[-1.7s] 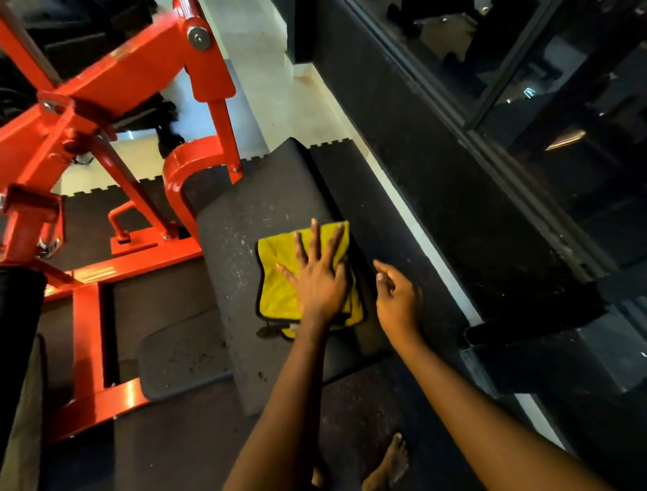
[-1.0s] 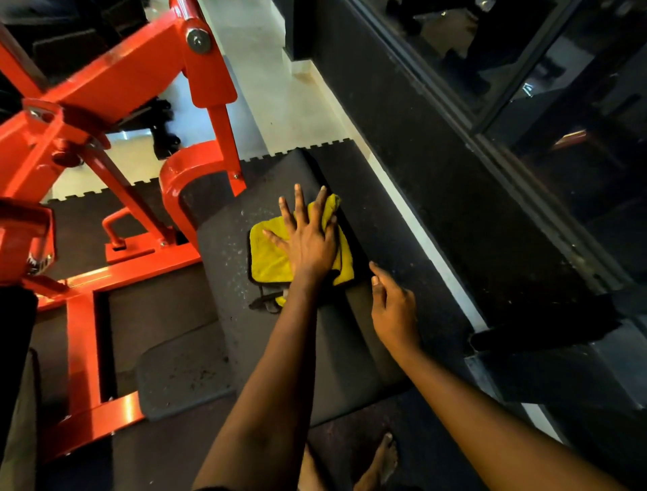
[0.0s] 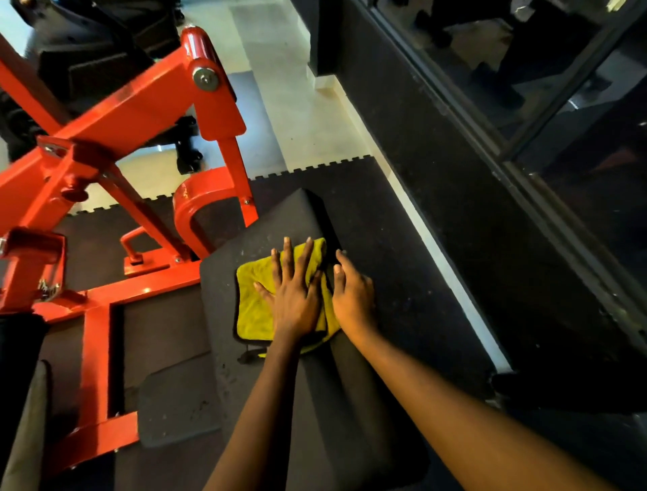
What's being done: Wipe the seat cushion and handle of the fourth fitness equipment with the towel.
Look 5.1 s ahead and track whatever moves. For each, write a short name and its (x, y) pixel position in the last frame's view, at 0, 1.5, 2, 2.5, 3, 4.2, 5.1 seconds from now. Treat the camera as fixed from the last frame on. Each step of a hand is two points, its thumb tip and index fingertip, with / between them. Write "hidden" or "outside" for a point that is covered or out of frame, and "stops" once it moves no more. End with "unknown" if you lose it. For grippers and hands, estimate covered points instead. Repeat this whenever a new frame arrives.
yellow towel: (284, 296) (259, 250) (254, 257) (241, 259) (271, 279) (326, 478) (316, 474)
left hand: (316, 268)/(307, 237) (277, 223)/(265, 205) (279, 235)/(265, 215) (257, 236)/(243, 218) (301, 248)/(298, 228) (367, 448)/(354, 402) (349, 431)/(325, 392)
right hand: (337, 268)/(337, 255) (330, 240)/(334, 229) (331, 241)/(334, 230) (330, 242)/(335, 230) (340, 238)/(336, 231) (365, 348)/(358, 320) (366, 367)/(362, 329)

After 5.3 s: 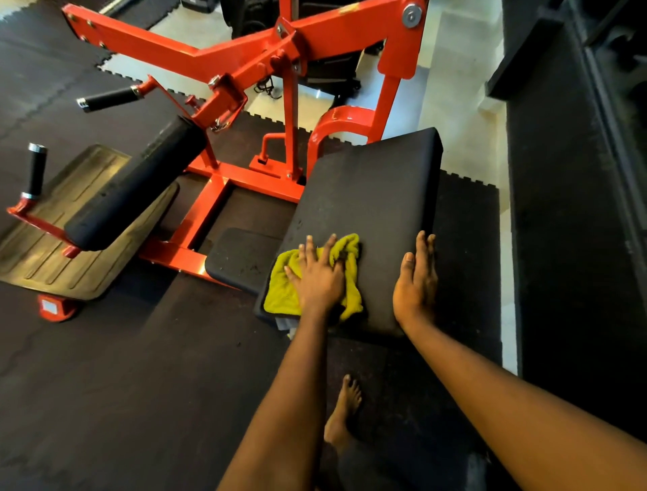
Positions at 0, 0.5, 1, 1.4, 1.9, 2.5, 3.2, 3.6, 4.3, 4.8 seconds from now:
yellow towel: (311, 280) (311, 293) (300, 296) (288, 292) (282, 279) (277, 280) (298, 241) (301, 227) (296, 235) (325, 169)
left hand: (341, 260)/(331, 237) (341, 269)/(317, 248) (321, 280)/(302, 258) (320, 266)/(287, 256) (306, 261)/(283, 246) (295, 261)/(281, 246) (331, 232)/(320, 207) (331, 222)/(317, 200) (324, 222)/(297, 210) (341, 158)/(334, 142)
right hand: (410, 256)/(422, 236) (410, 256)/(422, 236) (409, 256)/(422, 236) (409, 256)/(422, 236) (394, 256)/(418, 233) (360, 211)/(369, 187) (363, 207)/(374, 187) (363, 207)/(373, 186) (368, 197)/(376, 175) (372, 172)/(380, 153)

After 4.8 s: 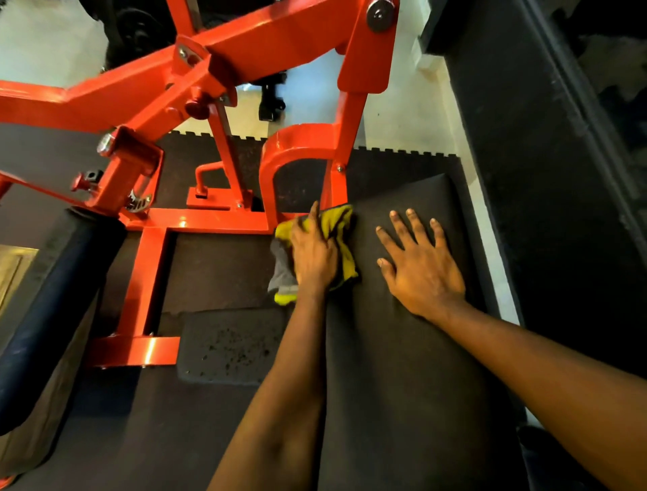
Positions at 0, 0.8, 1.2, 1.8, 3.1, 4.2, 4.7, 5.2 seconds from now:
yellow towel: (311, 253) (304, 280) (320, 232) (307, 256) (296, 421) outside outside outside
left hand: (331, 236)/(312, 209) (318, 277)/(308, 250) (343, 221)/(336, 193) (328, 251)/(314, 230) (313, 413)/(292, 390) (570, 480)/(539, 434) outside (432, 432)/(414, 416)
right hand: (383, 257)/(384, 224) (383, 257)/(385, 224) (384, 256)/(394, 218) (384, 255)/(403, 218) (395, 276)/(395, 263) (635, 423)/(557, 399) outside (484, 479)/(523, 436)

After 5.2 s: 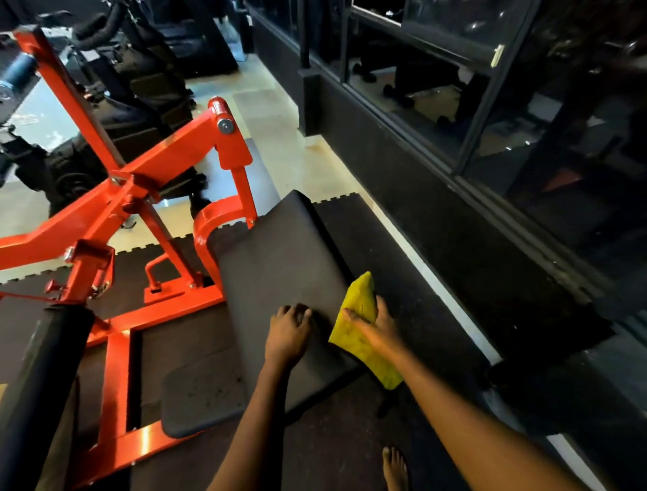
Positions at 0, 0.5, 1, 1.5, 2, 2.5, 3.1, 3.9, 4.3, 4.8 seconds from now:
yellow towel: (364, 330) (361, 323) (350, 308) (343, 287) (328, 259) (323, 250) (309, 231) (291, 209) stops
left hand: (312, 312)/(308, 317) (302, 324)/(296, 300) (294, 289)/(287, 275) (294, 286)/(285, 270) (295, 285)/(286, 269) (296, 282)/(285, 268) (273, 258)/(263, 253) (271, 254)/(262, 251) (269, 255)/(260, 252) (255, 251)/(250, 262)
right hand: (340, 318)/(372, 301) (350, 293)/(362, 283) (342, 298)/(351, 272) (329, 264)/(340, 248) (319, 237)/(329, 223) (316, 235)/(322, 219) (303, 207)/(307, 194) (276, 192)/(275, 189) (271, 205)/(267, 207) (268, 206)/(271, 212)

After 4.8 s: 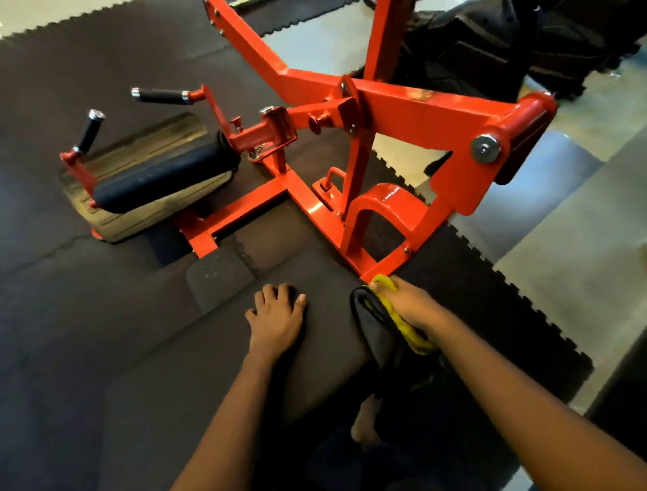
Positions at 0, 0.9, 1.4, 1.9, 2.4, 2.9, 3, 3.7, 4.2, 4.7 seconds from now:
yellow towel: (392, 322) (427, 263) (467, 210) (448, 214) (454, 226) (468, 238) (463, 261) (363, 265) (352, 274) (335, 269)
left hand: (299, 296)/(291, 293) (397, 240)/(398, 217) (494, 158)/(490, 137) (493, 184)/(471, 165) (421, 184)/(433, 136) (438, 211)/(433, 190) (410, 217)/(397, 204) (312, 286)/(299, 273) (305, 287)/(295, 273) (306, 287)/(293, 273)
right hand: (372, 286)/(377, 289) (438, 244)/(426, 230) (490, 199)/(481, 179) (540, 155)/(500, 169) (467, 228)/(444, 192) (478, 230)/(465, 219) (455, 251)/(446, 240) (363, 281)/(356, 279) (349, 284)/(340, 264) (335, 276)/(325, 261)

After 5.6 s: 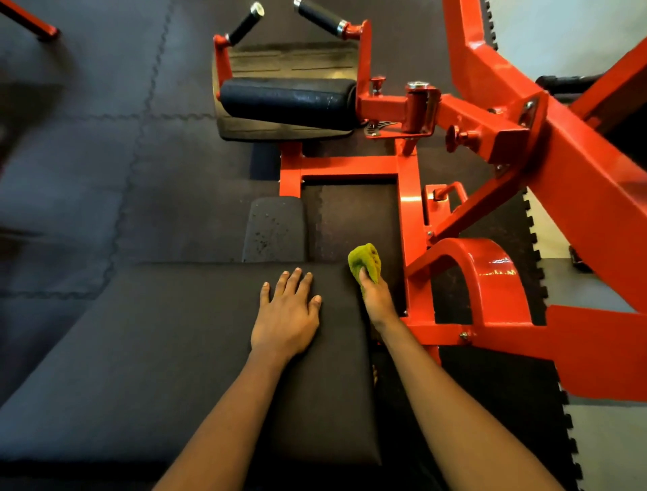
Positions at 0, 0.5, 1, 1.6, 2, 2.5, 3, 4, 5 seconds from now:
yellow towel: (365, 263) (370, 262) (372, 270) (369, 292) (360, 367) outside outside (42, 369) (99, 316)
left hand: (315, 293)/(307, 268) (315, 293)/(307, 268) (316, 293)/(307, 268) (312, 292)/(307, 271) (281, 325)/(294, 302) outside/(80, 479) outside (36, 372)/(47, 331) (94, 303)/(104, 278)
right hand: (359, 273)/(356, 268) (363, 269)/(356, 274) (365, 277)/(353, 277) (357, 298)/(356, 296) (361, 390)/(348, 375) outside outside (91, 359)/(134, 330) (83, 362)/(137, 319)

